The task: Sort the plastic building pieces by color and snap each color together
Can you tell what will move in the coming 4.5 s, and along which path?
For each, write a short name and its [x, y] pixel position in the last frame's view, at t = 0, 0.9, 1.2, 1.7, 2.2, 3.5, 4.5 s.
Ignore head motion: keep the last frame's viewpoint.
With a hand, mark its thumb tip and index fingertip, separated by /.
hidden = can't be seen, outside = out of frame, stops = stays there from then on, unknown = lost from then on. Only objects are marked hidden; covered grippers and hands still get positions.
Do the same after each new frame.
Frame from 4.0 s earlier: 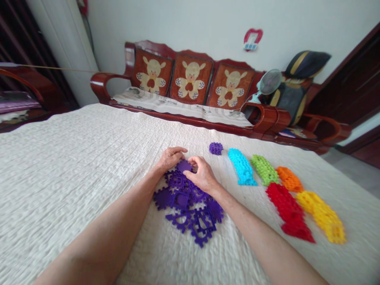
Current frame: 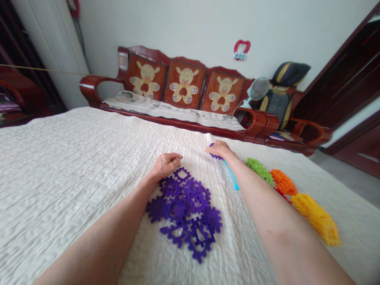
stack of purple building pieces: [214, 150] [211, 156] [211, 157] [211, 158] [209, 158] [213, 157] [213, 160]
right hand: [207, 150]/[211, 149] [205, 159]/[210, 153] [203, 158]/[211, 153] [211, 145]/[215, 148] [216, 168]/[216, 157] [218, 150]/[211, 147] [203, 152]/[210, 150]

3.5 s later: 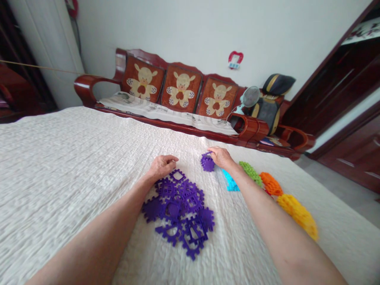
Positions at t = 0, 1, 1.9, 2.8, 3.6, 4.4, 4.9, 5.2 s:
solid purple square piece: [208, 165] [208, 165] [208, 165] [205, 182] [202, 183] stops
left hand: [174, 164]/[178, 161] [174, 163]/[178, 161] [174, 163]/[178, 161] [201, 158]/[200, 155] [210, 158]/[209, 159] [204, 154]/[202, 156] [172, 160]/[173, 159] [166, 161]/[166, 158]
right hand: [212, 153]/[206, 150] [198, 155]/[205, 153] [203, 152]/[206, 148] [207, 181]/[207, 179] [211, 181]/[209, 178] [210, 181]/[208, 179] [208, 180]/[207, 177] [202, 183]/[204, 175]

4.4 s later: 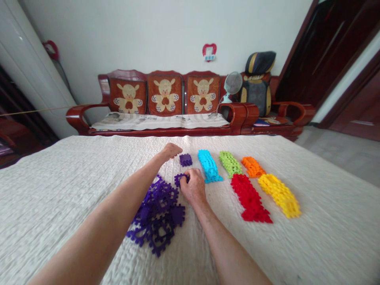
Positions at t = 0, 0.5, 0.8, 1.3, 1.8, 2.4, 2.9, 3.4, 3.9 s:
left hand: [181, 153]/[179, 155] [149, 165]/[152, 164] [143, 168]/[146, 165] [144, 168]/[149, 165] stops
right hand: [185, 177]/[183, 176] [183, 177]/[183, 174] [178, 181]/[180, 173] [179, 184]/[180, 172] [184, 185]/[182, 172] [181, 176]/[182, 166] [179, 160]/[187, 151] [181, 159]/[187, 154] [181, 155]/[188, 151]

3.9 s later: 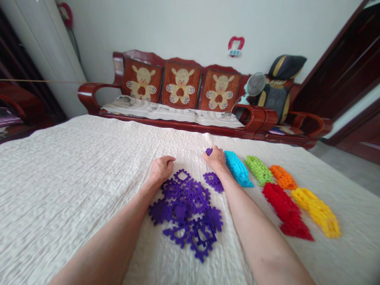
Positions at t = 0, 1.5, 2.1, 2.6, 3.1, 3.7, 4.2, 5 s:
solid purple square piece: [217, 185] [217, 185] [217, 185] [217, 185] [217, 185] [215, 182] [210, 155] hidden
purple toothed frame piece: [211, 178] [210, 175] [210, 151] [210, 154] hidden hidden hidden hidden
right hand: [206, 153]/[212, 149] [207, 178]/[211, 175] [206, 149]/[213, 148] [204, 158]/[213, 148] [206, 156]/[214, 148] [213, 189]/[213, 179] [206, 156]/[213, 149] [196, 163]/[196, 161]

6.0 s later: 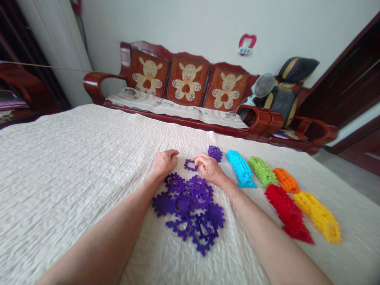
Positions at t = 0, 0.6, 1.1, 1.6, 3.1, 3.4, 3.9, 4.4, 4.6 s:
purple open square piece: [191, 165] [210, 153] [215, 155] [214, 155] hidden hidden hidden hidden hidden
purple toothed frame piece: hidden hidden hidden hidden [200, 168] [203, 163] [216, 154] [214, 154] hidden
right hand: [201, 165]/[195, 166] [208, 159]/[207, 145] [217, 162]/[214, 147] [215, 161]/[212, 148] [194, 168]/[205, 163] [200, 164]/[207, 160] [212, 156]/[220, 151] [209, 155]/[213, 151] [198, 168]/[195, 167]

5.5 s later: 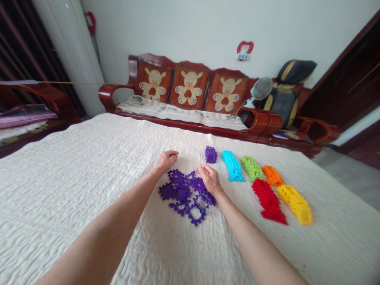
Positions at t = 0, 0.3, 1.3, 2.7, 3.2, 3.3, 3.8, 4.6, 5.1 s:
purple window square piece: hidden hidden hidden [198, 190] [207, 176] [212, 179] stops
left hand: [175, 156]/[178, 154] [169, 173]/[173, 167] [179, 176]/[183, 170] [170, 170]/[176, 166] stops
right hand: [199, 167]/[197, 169] [200, 166]/[198, 168] [204, 197]/[206, 184] [198, 193]/[194, 182] [211, 180]/[207, 172] [216, 180]/[211, 172] [205, 182]/[212, 179] [209, 181]/[208, 173] [208, 184]/[211, 173]

